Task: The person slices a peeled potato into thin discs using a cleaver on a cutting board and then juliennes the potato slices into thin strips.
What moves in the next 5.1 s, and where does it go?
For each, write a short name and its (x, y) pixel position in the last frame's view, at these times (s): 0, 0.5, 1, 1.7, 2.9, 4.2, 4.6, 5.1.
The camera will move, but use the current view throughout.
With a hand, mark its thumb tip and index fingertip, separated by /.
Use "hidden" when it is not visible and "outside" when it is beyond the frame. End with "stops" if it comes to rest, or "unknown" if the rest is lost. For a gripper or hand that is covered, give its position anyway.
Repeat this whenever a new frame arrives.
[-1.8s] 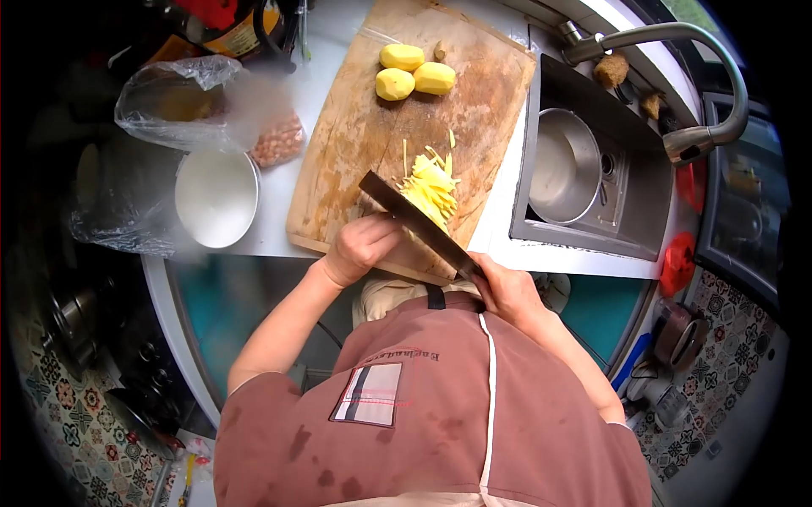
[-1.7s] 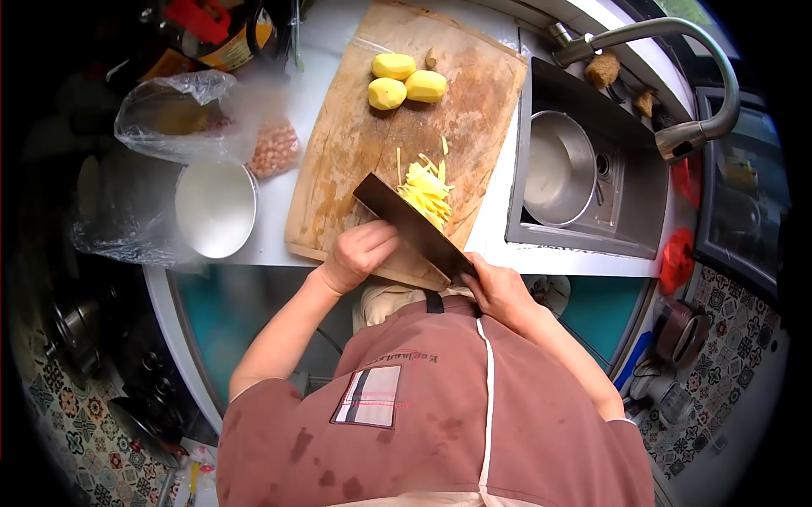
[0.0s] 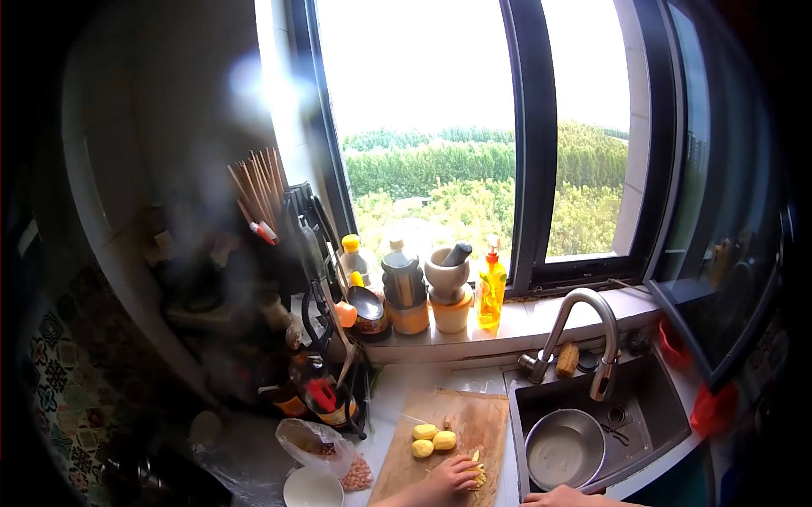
steel cleaver: hidden hidden (503, 488) outside outside outside outside (481, 506)
peeled potato: (422, 449) (422, 449) (422, 449) (422, 445) outside stops
left hand: (473, 480)/(480, 470) (466, 462)/(467, 458) (471, 485)/(475, 481) (427, 451)/(413, 424) outside outside (427, 490)/(430, 483) (431, 496)/(434, 486)
right hand: outside outside/(505, 504) (529, 497)/(514, 496) outside outside outside outside/(513, 505) outside

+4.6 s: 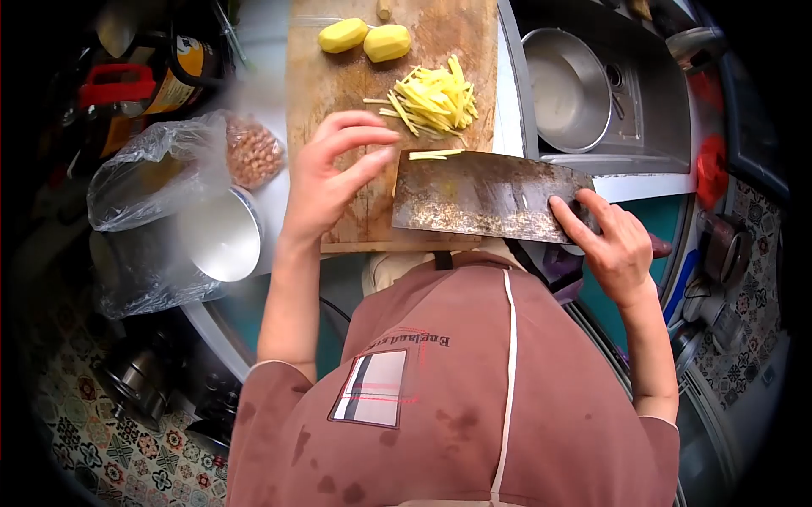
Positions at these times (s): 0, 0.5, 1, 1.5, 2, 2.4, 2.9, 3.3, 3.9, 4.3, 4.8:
steel cleaver: (492, 196) (487, 179) (456, 214) (469, 219) (430, 197) (431, 194) (431, 197) (460, 217) (466, 221) (419, 195) (424, 198)
left hand: (386, 159)/(387, 141) (393, 161)/(394, 142) (413, 218)/(418, 203) stops
right hand: (585, 227)/(556, 198) (566, 239)/(550, 215) (539, 262)/(525, 235) (556, 270)/(538, 237) (523, 238)/(495, 210) (518, 237)/(496, 210) (524, 241)/(500, 214) (546, 268)/(527, 233) (547, 272)/(530, 236) (510, 237)/(487, 211) (513, 244)/(491, 216)

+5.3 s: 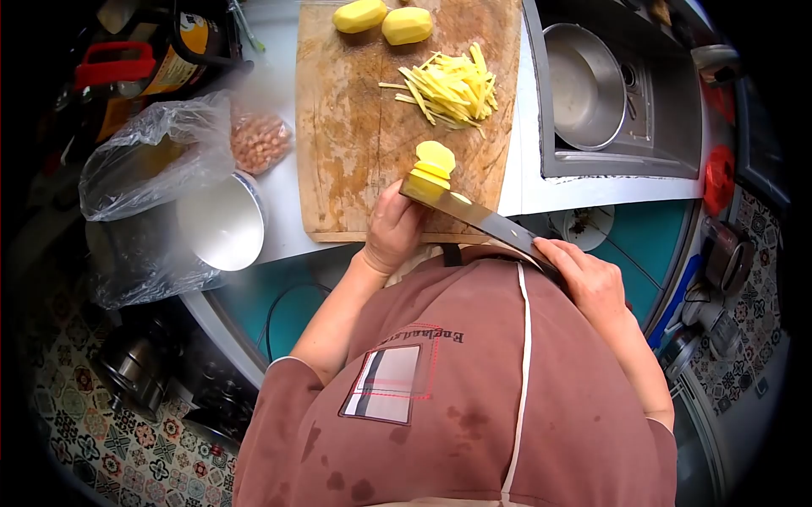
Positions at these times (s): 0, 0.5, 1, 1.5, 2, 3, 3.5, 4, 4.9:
steel cleaver: (475, 214) (471, 219) (440, 200) (432, 191) (479, 225) (433, 196) (476, 226) (448, 212) (473, 229)
right hand: (554, 271)/(539, 236) (551, 277)/(539, 239) (532, 245)/(508, 218) (523, 240)/(500, 212) (554, 281)/(541, 247) (522, 246)/(501, 219) (552, 282)/(539, 249) (532, 260)/(514, 232) (545, 287)/(535, 251)

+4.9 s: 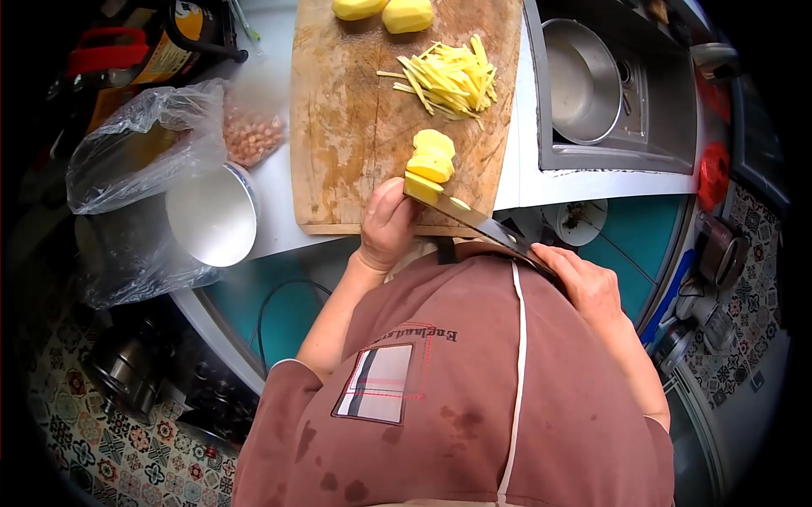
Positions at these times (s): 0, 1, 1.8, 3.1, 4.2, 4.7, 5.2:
steel cleaver: (473, 221) (438, 195) (436, 194) (455, 210) (425, 187) (474, 181) (478, 237)
peeled potato: (430, 162) (431, 159) (429, 160) (426, 162) (428, 160) (427, 177) (445, 176)
left hand: (414, 199)/(419, 188) (414, 201)/(419, 191) (410, 202)/(419, 191) (407, 205)/(414, 195) (407, 203)/(414, 194) (414, 195)/(417, 184) (436, 216)/(431, 177)
right hand: (546, 279)/(537, 242) (517, 241)/(500, 217) (511, 242)/(496, 218) (527, 263)/(516, 239) (496, 239)/(483, 216) (543, 259)/(531, 235) (548, 273)/(537, 262)

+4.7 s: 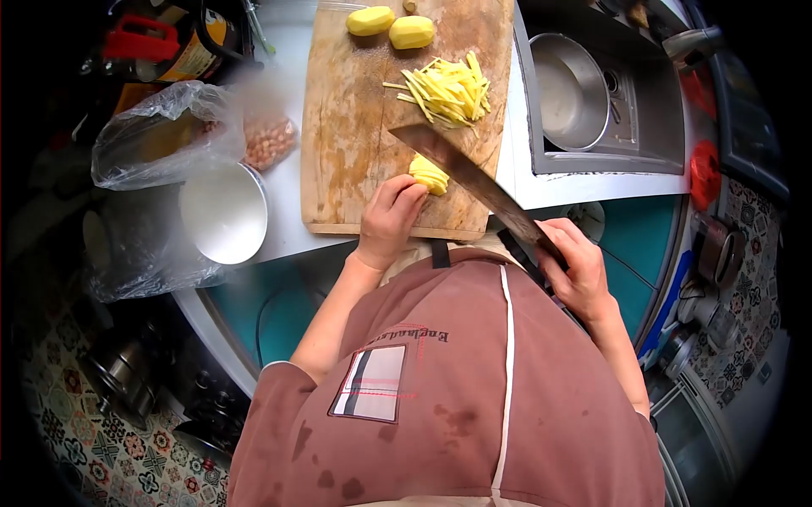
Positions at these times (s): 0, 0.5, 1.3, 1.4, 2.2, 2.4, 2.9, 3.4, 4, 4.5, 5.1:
steel cleaver: (472, 177) (478, 228) (492, 225) (489, 237) (517, 193) (513, 190) (502, 190) (501, 191) (520, 193) stops
peeled potato: (429, 175) (446, 165) (446, 165) (446, 165) (446, 165) (446, 165) (446, 165) (446, 165) (458, 164) (455, 166) (450, 170)
small potato end slice: hidden (441, 202) (461, 174) (453, 186) (405, 122) (406, 120) (410, 128) hidden hidden hidden hidden
left hand: (417, 198)/(420, 185) (438, 210)/(433, 174) (418, 135)/(424, 141) (417, 143)/(423, 149) (401, 128)/(404, 118) (397, 124)/(404, 113) (401, 128)/(408, 120) (423, 135)/(431, 124) (458, 167)/(451, 131) (444, 160)/(449, 140) (427, 165)/(437, 145)
right hand: (541, 248)/(527, 224) (546, 261)/(535, 249) (565, 265)/(558, 252) (562, 271)/(553, 259) (556, 252)/(552, 239) (552, 244)/(547, 233) (542, 240)/(537, 228) (543, 243)/(537, 230) (558, 252)/(556, 240) (554, 256)/(553, 241) (558, 268)/(557, 233)

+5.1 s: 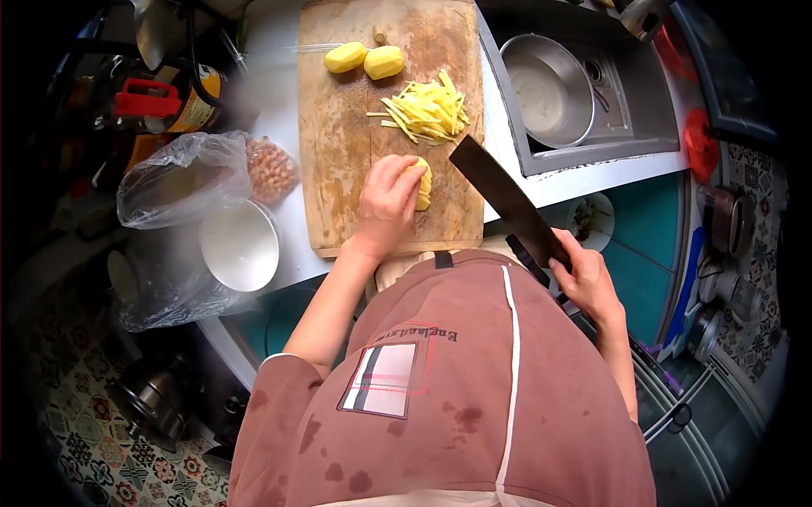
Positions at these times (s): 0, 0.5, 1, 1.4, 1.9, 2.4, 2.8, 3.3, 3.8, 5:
steel cleaver: (506, 202) (448, 186) (430, 172) (449, 185) (450, 185) (433, 177) (426, 175) (450, 189) (429, 174) (417, 174)
peeled potato: (422, 184) (417, 168) (415, 167) (413, 166) (412, 169) stops
left hand: (414, 183)/(420, 163) (412, 208)/(421, 186) (411, 206)/(420, 188) (413, 204)/(421, 186) (414, 204)/(422, 187) (411, 207)/(420, 188) (410, 209)/(418, 191) (412, 207)/(422, 187) (410, 207)/(419, 188) (407, 210)/(414, 196)
right hand: (554, 262)/(548, 229) (530, 234)/(509, 209) (514, 215)/(487, 190) (533, 231)/(508, 203) (535, 231)/(511, 205) (519, 219)/(494, 195) (513, 219)/(487, 193) (531, 232)/(509, 208) (511, 216)/(486, 193) (501, 212)/(477, 191)

